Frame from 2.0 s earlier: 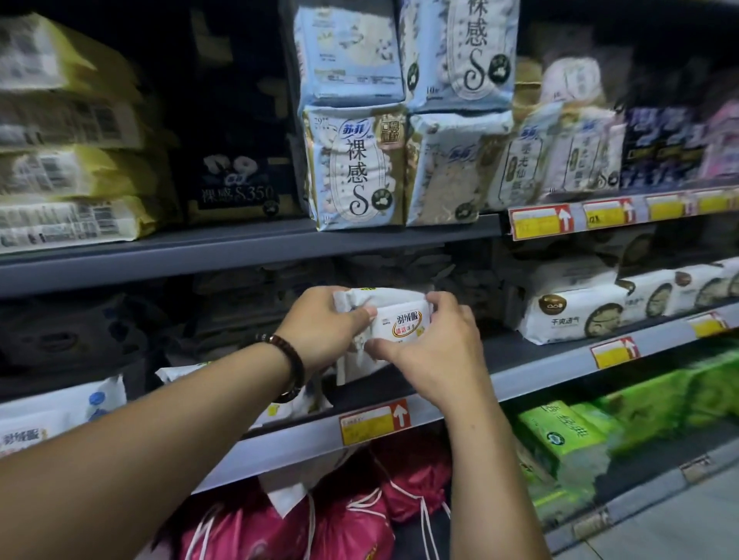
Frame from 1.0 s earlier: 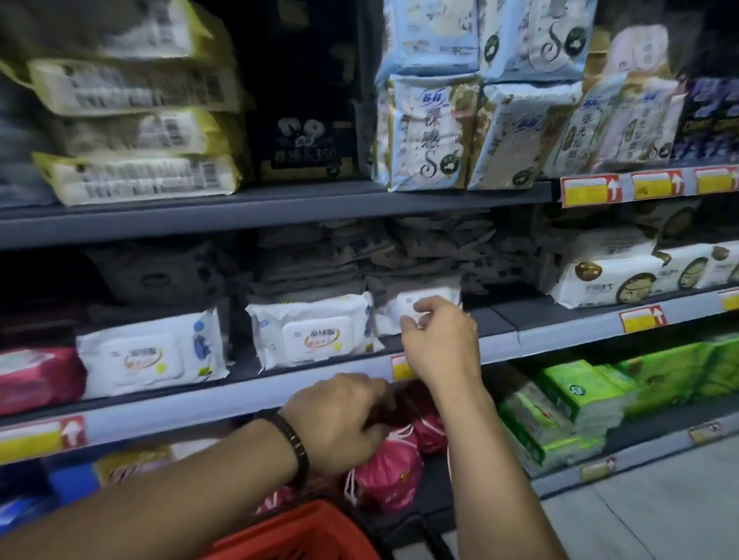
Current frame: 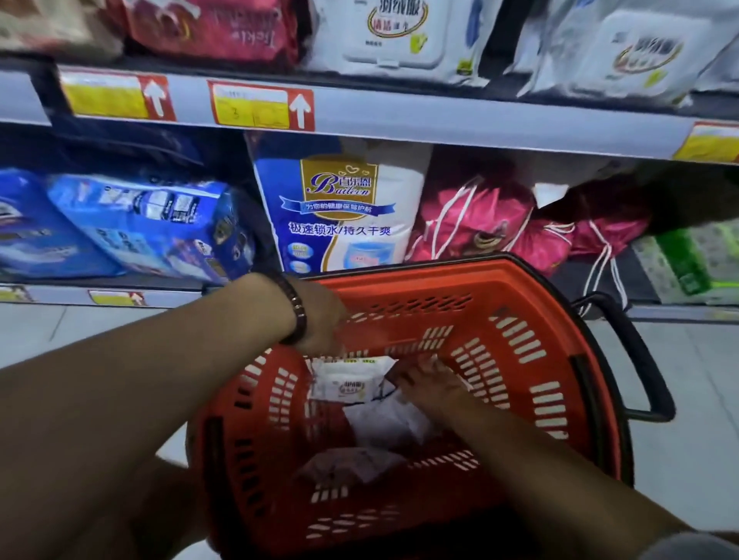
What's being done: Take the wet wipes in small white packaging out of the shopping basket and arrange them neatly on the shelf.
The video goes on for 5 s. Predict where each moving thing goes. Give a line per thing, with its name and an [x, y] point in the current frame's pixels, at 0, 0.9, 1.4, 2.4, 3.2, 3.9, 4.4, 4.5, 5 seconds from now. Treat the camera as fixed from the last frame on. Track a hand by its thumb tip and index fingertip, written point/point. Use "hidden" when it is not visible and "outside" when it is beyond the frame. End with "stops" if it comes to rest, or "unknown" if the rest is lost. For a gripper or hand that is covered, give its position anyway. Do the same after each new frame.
small white wet wipes pack: [425, 398] [419, 338] [410, 264] [307, 302] [324, 331] [493, 320] outside outside outside
small white wet wipes pack: [350, 380] [350, 380] [350, 380] [336, 382] [438, 345] [634, 260] outside outside outside
left hand: [351, 345]/[339, 326] [365, 394]/[391, 347] [409, 282]/[405, 257] [298, 310]/[321, 259] [384, 254]/[415, 231] [510, 255]/[537, 211] outside outside [726, 118]/[706, 55]
right hand: [423, 395]/[422, 390] [442, 370]/[416, 310] [434, 253]/[417, 236] [361, 387]/[359, 364] [474, 313]/[464, 289] [620, 235]/[715, 149] outside outside outside

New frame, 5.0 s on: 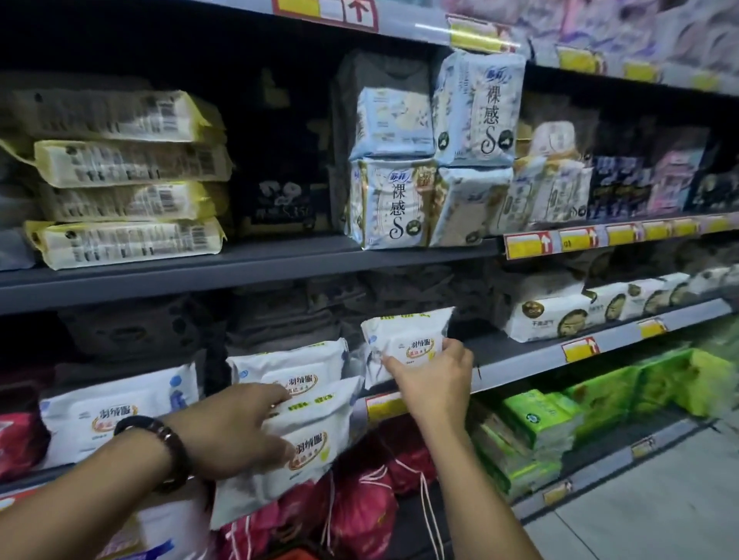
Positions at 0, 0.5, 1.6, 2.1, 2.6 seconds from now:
small white wet wipes pack: [291, 448] [334, 438] [465, 371] [463, 358] [484, 338]
small white wet wipes pack: [406, 344] [402, 352] [443, 345] [443, 345] [408, 343]
left hand: [297, 441]/[296, 397] [334, 431]/[332, 394] [465, 336]/[459, 353] [446, 343]/[455, 337] [419, 398]/[419, 369]
right hand: [381, 353]/[440, 345] [382, 364]/[425, 354] [469, 341]/[477, 342] [463, 366]/[476, 331] [476, 345]/[506, 331]

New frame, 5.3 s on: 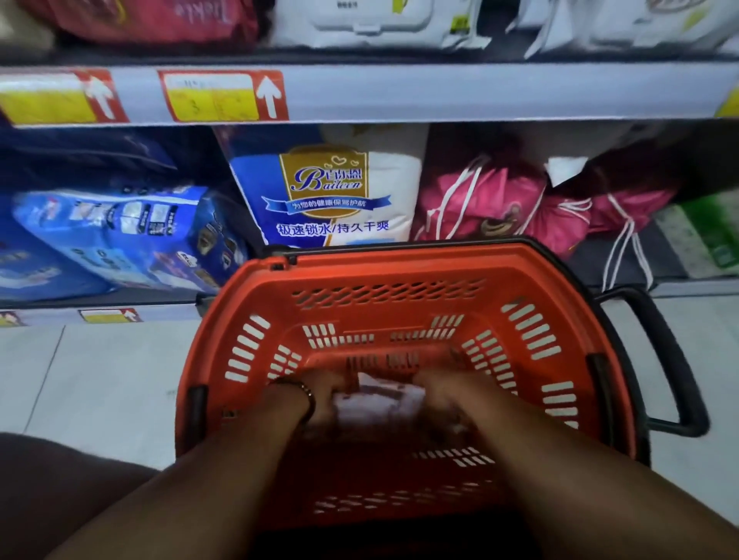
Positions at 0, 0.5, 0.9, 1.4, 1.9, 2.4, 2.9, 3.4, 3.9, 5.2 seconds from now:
small white wet wipes pack: [369, 404] [310, 320] [326, 233] [361, 85] [488, 56] [721, 41] outside outside outside hidden
small white wet wipes pack: [406, 404] [491, 312] [518, 212] [357, 196] [398, 178] [476, 111] outside outside outside outside
left hand: [342, 432]/[357, 407] [346, 302]/[327, 302] [339, 246]/[333, 208] [376, 58]/[353, 61] outside/[419, 46] [554, 141]/outside outside outside outside outside
right hand: [412, 411]/[416, 397] [479, 330]/[482, 308] [569, 227]/[567, 217] [395, 225]/[437, 104] [485, 81]/[478, 125] [737, 72]/[682, 99] outside outside outside outside

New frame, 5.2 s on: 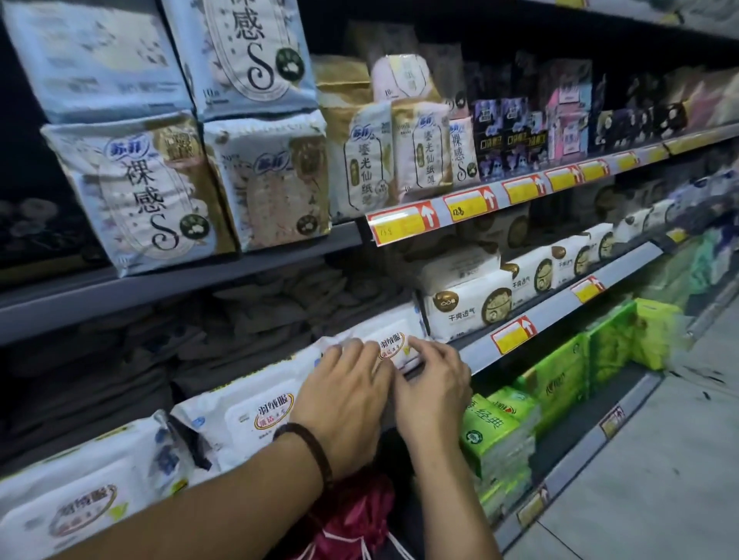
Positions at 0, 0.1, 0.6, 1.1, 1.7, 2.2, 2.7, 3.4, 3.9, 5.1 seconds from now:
small white wet wipes pack: [254, 410] [254, 410] [254, 410] [259, 398] [263, 395] [273, 405] stops
left hand: [376, 408]/[377, 375] [383, 434]/[376, 364] [380, 457]/[389, 360] [289, 504]/[304, 411] [259, 489]/[269, 405] outside/[47, 554] outside/[53, 521] outside outside outside
right hand: [388, 363]/[406, 338] [389, 367]/[406, 339] [391, 363]/[408, 327] [340, 387]/[345, 367] [266, 465]/[284, 388] outside/[109, 514] outside/[100, 484] outside outside outside

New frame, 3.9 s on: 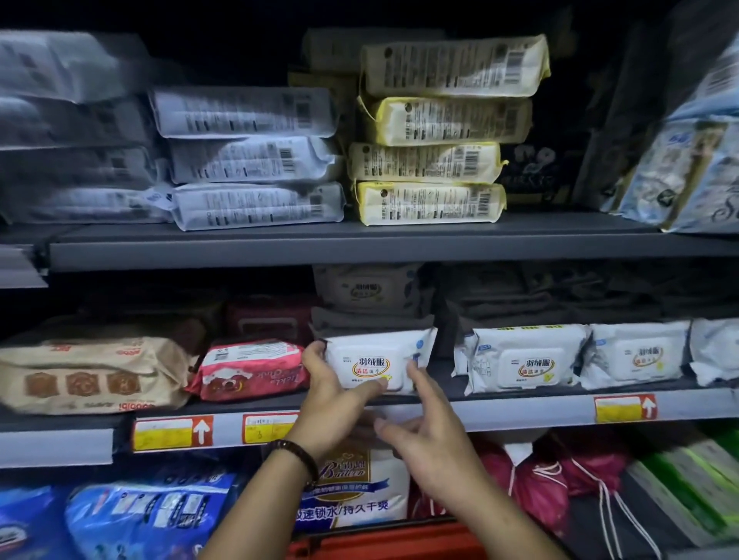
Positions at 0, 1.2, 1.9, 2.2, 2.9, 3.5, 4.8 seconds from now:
white wet wipes pack with blue jacket print: [375, 361] [394, 359] [401, 362] stops
red-pink wet wipes pack: [251, 369] [251, 369] [252, 372] [254, 361] [237, 364] [226, 380] [231, 376]
left hand: [384, 387]/[334, 340] [382, 443]/[367, 367] [231, 426]/[195, 394] [226, 427]/[207, 367] [224, 408]/[203, 377] [220, 405]/[188, 334] [175, 405]/[178, 373]
right hand: [369, 429]/[402, 352] [395, 438]/[412, 377] [278, 412]/[293, 363] [282, 396]/[290, 342] [252, 396]/[264, 359] [237, 386]/[282, 298] [245, 414]/[285, 377]

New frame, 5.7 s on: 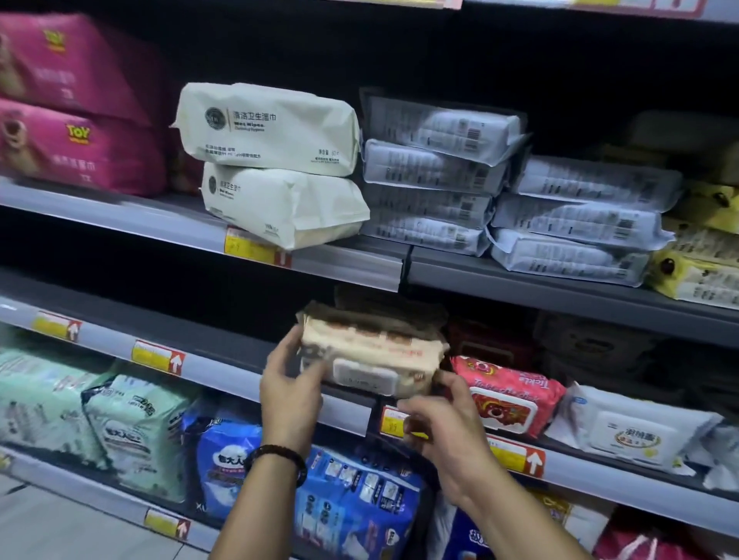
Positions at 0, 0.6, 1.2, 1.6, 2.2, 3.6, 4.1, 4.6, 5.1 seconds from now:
beige wet wipes pack: [371, 356] [366, 365] [354, 411] [376, 415] [382, 397] [366, 355] [370, 359] [369, 363] [374, 354]
left hand: [327, 365]/[305, 326] [338, 386]/[317, 339] [331, 375]/[301, 349] [389, 417]/[372, 377] [275, 363]/[316, 379] [313, 364]/[300, 314] [319, 377]/[303, 315] [318, 373]/[303, 323] [251, 190]/[200, 159]
right hand: [397, 409]/[416, 375] [374, 425]/[396, 386] [360, 466]/[401, 412] [403, 423]/[391, 435] [408, 356]/[404, 360] [408, 387]/[428, 345] [399, 402]/[408, 360] [397, 403]/[398, 365] [337, 242]/[358, 198]

